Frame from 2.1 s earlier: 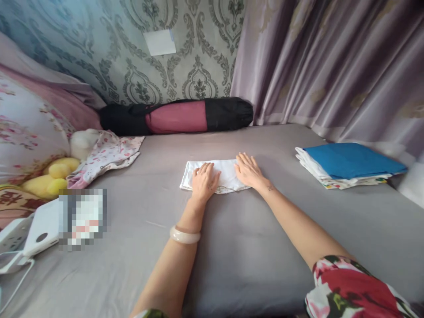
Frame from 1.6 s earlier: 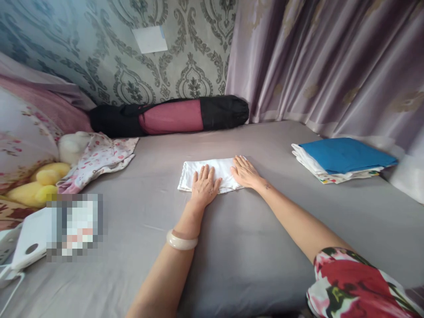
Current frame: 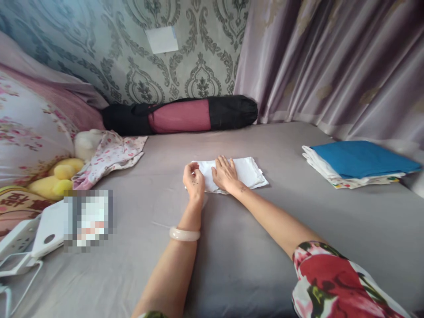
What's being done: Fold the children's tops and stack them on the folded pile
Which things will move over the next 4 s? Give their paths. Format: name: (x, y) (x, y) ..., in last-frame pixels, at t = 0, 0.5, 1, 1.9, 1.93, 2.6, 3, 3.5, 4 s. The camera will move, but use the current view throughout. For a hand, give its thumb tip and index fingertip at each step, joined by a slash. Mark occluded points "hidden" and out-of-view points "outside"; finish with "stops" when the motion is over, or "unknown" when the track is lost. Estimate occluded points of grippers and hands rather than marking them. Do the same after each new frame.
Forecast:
left hand: (194, 171)/(198, 164) (190, 172)/(192, 165) (188, 172)/(188, 166) (173, 174)/(170, 169) (173, 174)/(170, 169) (177, 173)/(173, 168) (179, 173)/(176, 168) (181, 173)/(178, 167) (185, 172)/(183, 166)
right hand: (213, 168)/(215, 160) (206, 171)/(210, 162) (200, 172)/(203, 163) (186, 172)/(192, 163) (186, 172)/(192, 163) (200, 172)/(203, 162) (205, 170)/(208, 161) (207, 171)/(208, 162) (218, 169)/(218, 161)

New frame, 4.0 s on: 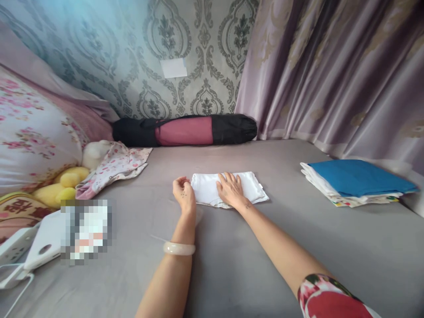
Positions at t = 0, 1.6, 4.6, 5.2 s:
white folded children's top: (227, 189) (227, 189) (391, 168) (378, 172)
left hand: (187, 184)/(185, 178) (221, 194)/(216, 182) (337, 165)/(332, 169) (329, 175)/(321, 180)
right hand: (218, 182)/(219, 174) (237, 182)/(240, 175) (411, 154)/(412, 158) (399, 165)/(396, 163)

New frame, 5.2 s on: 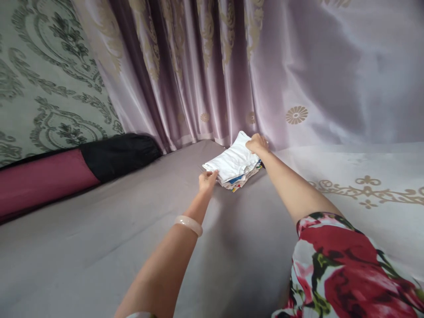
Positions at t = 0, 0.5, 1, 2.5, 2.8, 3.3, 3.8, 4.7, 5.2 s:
white folded children's top: (233, 160) (229, 164) (217, 174) stops
left hand: (218, 170)/(216, 175) (165, 200)/(164, 197) (116, 236)/(114, 228) (118, 234)/(118, 226) (117, 233)/(115, 227) (109, 236)/(113, 229) outside unknown
right hand: (249, 145)/(249, 144) (248, 149)/(249, 144) (248, 152)/(250, 153) (211, 172)/(208, 161) (179, 199)/(178, 180) (128, 232)/(138, 215) (126, 235)/(134, 217) (124, 237)/(132, 219) (124, 237)/(131, 219)

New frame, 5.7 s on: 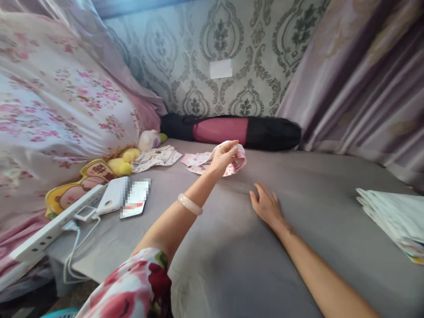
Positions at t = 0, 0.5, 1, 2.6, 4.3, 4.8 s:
pink heart-print long-sleeved children's top: (215, 161) (233, 171) (240, 172) (263, 196) (286, 149) (280, 178)
left hand: (239, 148)/(240, 142) (264, 173)/(275, 160) (249, 170)/(253, 160) (243, 160)/(239, 162) (234, 99)/(227, 101) (252, 125)/(242, 128)
right hand: (253, 192)/(254, 185) (259, 183)/(257, 188) (262, 183)/(259, 189) (308, 188)/(297, 177) (423, 111)/(390, 116) (415, 146)/(377, 148)

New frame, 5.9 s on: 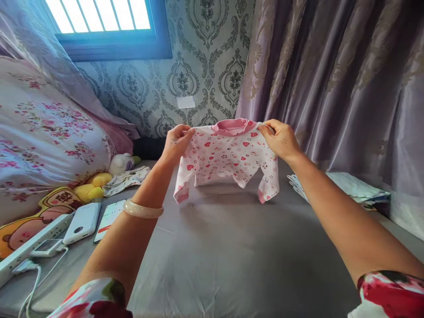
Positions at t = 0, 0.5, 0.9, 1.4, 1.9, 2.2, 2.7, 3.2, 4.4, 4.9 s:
pink heart-print long-sleeved children's top: (227, 156) (227, 174) (221, 194) (222, 213) (219, 218) (217, 213) (217, 212) (217, 209) stops
left hand: (195, 130)/(193, 134) (178, 145)/(179, 144) (141, 130)/(141, 124) (194, 172)/(195, 175) (197, 177)/(197, 179) (197, 174)/(196, 176) (199, 176)/(198, 178) (182, 181)/(177, 186) (185, 185)/(183, 186) (184, 185)/(179, 185)
right hand: (257, 125)/(258, 131) (272, 137)/(270, 138) (290, 125)/(282, 130) (241, 169)/(241, 170) (236, 177)/(237, 179) (233, 174)/(234, 176) (233, 175)/(235, 176) unknown

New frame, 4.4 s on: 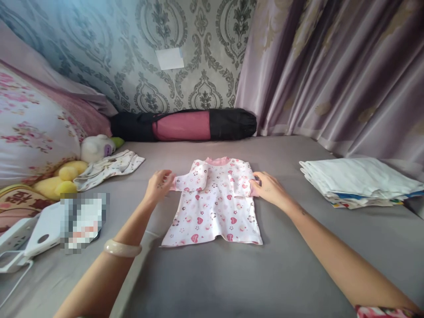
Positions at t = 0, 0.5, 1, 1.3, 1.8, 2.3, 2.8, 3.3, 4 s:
right hand: (251, 182)/(250, 178) (254, 180)/(259, 180) (303, 161)/(306, 157) (313, 165)/(313, 162) (290, 165)/(288, 159) (257, 182)/(250, 183) (257, 178)/(251, 180) (258, 203)/(267, 213) (259, 217)/(271, 224)

